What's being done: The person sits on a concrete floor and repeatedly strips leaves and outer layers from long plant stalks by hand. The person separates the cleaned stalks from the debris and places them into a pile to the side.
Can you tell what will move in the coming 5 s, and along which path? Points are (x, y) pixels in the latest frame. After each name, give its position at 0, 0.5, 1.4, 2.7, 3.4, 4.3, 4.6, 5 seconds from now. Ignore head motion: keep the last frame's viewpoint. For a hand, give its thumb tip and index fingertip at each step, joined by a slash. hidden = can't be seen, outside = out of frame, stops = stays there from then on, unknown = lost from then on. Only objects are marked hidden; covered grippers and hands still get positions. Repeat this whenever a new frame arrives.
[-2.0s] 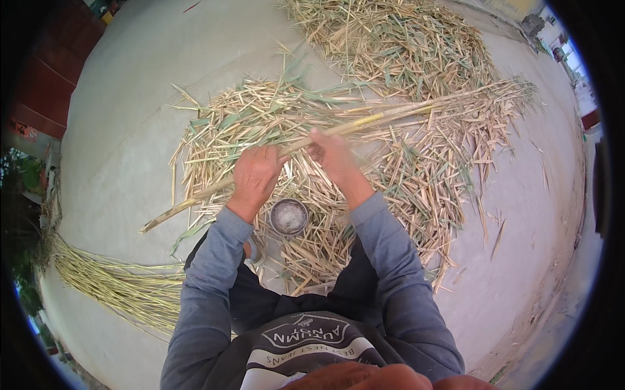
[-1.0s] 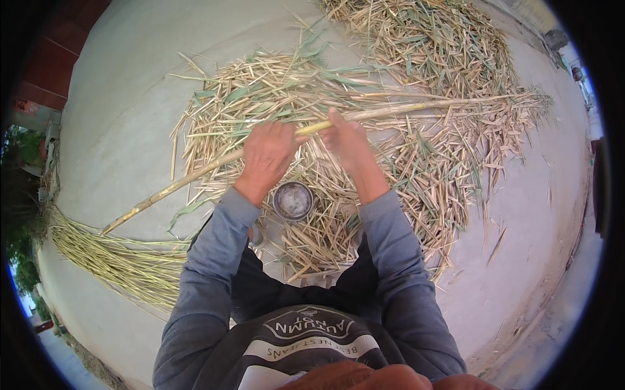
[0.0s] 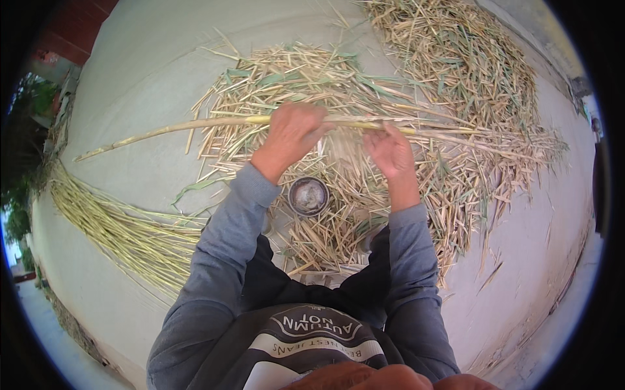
long reed stalk: (337, 123) (337, 131) (336, 131) (387, 129) (368, 121) (359, 128) (365, 125) (364, 122)
long pale dry leaf sheath: (347, 119) (334, 85) hidden hidden hidden hidden hidden hidden
left hand: (332, 128)/(322, 119) (308, 107)/(301, 109) (280, 138)/(273, 125) (305, 144)/(289, 147) (312, 126)/(304, 121) (326, 120)/(319, 107) (330, 134)/(318, 128) (320, 131)/(310, 117)
right hand: (390, 123)/(385, 122) (412, 127)/(408, 121) (454, 129)/(447, 137) (452, 123)/(446, 115) (436, 123)/(426, 122) (413, 118)/(406, 129) (425, 118)/(417, 122) (428, 122)/(421, 126)

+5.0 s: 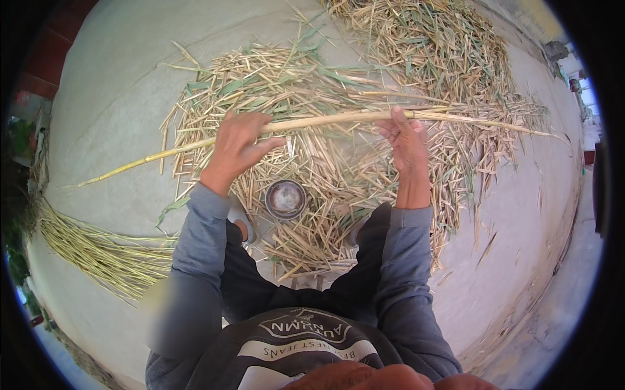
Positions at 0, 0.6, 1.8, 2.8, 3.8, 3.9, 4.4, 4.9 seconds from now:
long reed stalk: (324, 120) (345, 122) (347, 128) (344, 126) (345, 120) (344, 123) (346, 125) (335, 130)
dry leaf sheath strip: hidden (321, 126) (289, 68) hidden hidden hidden hidden hidden
left hand: (278, 137)/(267, 124) (311, 137)/(305, 128) (266, 92)/(262, 96) (260, 91)/(254, 91) (290, 130)/(279, 123) (286, 130)/(276, 121) (328, 135)/(326, 121) (262, 98)/(259, 96)
right hand: (394, 109)/(388, 113) (373, 108)/(364, 118) (414, 111)/(408, 126) (405, 109)/(397, 123) (406, 108)/(401, 113) (417, 110)/(412, 115) (373, 116)/(360, 116) (385, 126)/(380, 118)

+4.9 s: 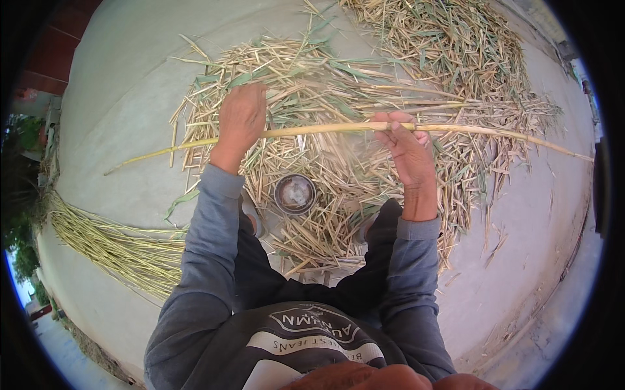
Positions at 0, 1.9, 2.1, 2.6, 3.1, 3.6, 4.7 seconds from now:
long reed stalk: (344, 127) (346, 120) (343, 125) (346, 121) (338, 125) (332, 121) (338, 119)
tan leaf sheath strip: hidden hidden (330, 126) (327, 119) (241, 77) hidden hidden
left hand: (268, 93)/(264, 92) (320, 139)/(314, 120) (335, 136)/(329, 124) (302, 139)/(297, 127) (248, 94)/(238, 85) (284, 118)/(281, 121) (306, 136)/(298, 124)
right hand: (396, 124)/(391, 115) (399, 112)/(396, 111) (362, 116)/(360, 116) (392, 107)/(387, 114) (401, 117)/(398, 114) (401, 118)/(401, 108) (387, 111)/(380, 110)

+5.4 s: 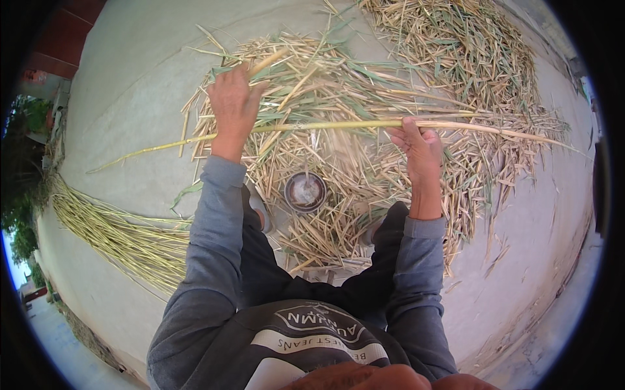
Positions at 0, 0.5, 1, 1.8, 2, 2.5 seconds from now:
long reed stalk: (342, 125) (359, 116) (362, 119) (371, 128) (364, 127) (347, 119)
left hand: (265, 82)/(250, 66) (298, 129)/(291, 122) (335, 131)/(331, 119) (340, 122)/(336, 114) (278, 79)/(273, 75) (326, 132)/(320, 119)
right hand: (405, 117)/(401, 118) (436, 114)/(430, 110) (405, 110)/(398, 112) (392, 115)/(384, 123) (403, 114)/(396, 123) (408, 105)/(402, 117)

